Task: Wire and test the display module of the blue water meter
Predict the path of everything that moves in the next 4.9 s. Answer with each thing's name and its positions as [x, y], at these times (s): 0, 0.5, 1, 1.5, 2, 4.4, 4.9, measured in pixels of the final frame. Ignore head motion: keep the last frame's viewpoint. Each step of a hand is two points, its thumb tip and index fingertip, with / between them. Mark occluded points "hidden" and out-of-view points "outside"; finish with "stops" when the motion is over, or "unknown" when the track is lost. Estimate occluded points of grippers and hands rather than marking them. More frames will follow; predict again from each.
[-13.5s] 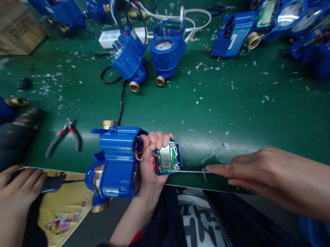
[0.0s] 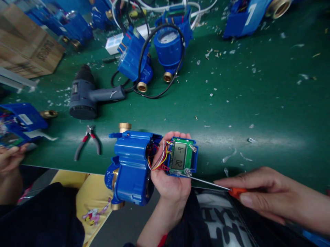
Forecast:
orange-handled screwdriver: [232, 191] [232, 184] [231, 189] [229, 193] [231, 182] hidden hidden
right hand: [235, 197]/[212, 185] [245, 195]/[216, 179] unknown

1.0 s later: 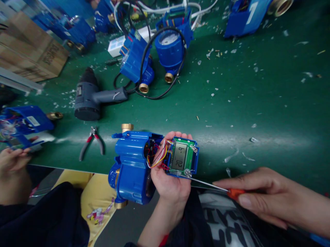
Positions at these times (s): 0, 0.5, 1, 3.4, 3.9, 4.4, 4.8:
orange-handled screwdriver: [232, 189] [231, 193] [233, 182] hidden hidden hidden [230, 182]

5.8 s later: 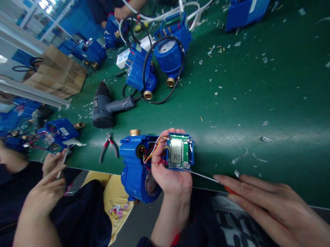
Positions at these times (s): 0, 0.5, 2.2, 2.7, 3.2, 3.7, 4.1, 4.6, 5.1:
LCD display module with green circuit board: [180, 151] [180, 151] [179, 151] [177, 151] [178, 154] [178, 152] [173, 147] [171, 145] [170, 141]
orange-handled screwdriver: [227, 187] [226, 184] hidden hidden [235, 176] [227, 184] [224, 182] [217, 182] [214, 181]
left hand: [160, 142]/[165, 134] [160, 142]/[165, 134] [157, 145]/[164, 138] [157, 144]/[164, 136] [159, 143]/[166, 137] [157, 144]/[163, 137] [153, 141]/[158, 133] [151, 139]/[157, 131] [150, 139]/[154, 130]
right hand: [242, 195]/[216, 175] [236, 190]/[213, 175] unknown

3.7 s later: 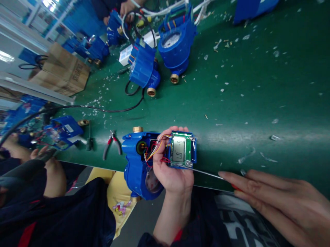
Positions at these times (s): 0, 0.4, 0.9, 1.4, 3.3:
LCD display module with green circuit board: [183, 150] [178, 144] [176, 143] [174, 139] [172, 132]
orange-handled screwdriver: [234, 184] [230, 182] [223, 181] [220, 181] [217, 177]
left hand: [161, 142]/[168, 134] [157, 139]/[163, 131] [155, 137]/[161, 129] [154, 136]/[159, 128] [114, 108]/[118, 105]
right hand: [248, 192]/[224, 172] [244, 191]/[217, 174] [233, 187]/[212, 176] [226, 187]/[208, 175] [222, 181]/[204, 168]

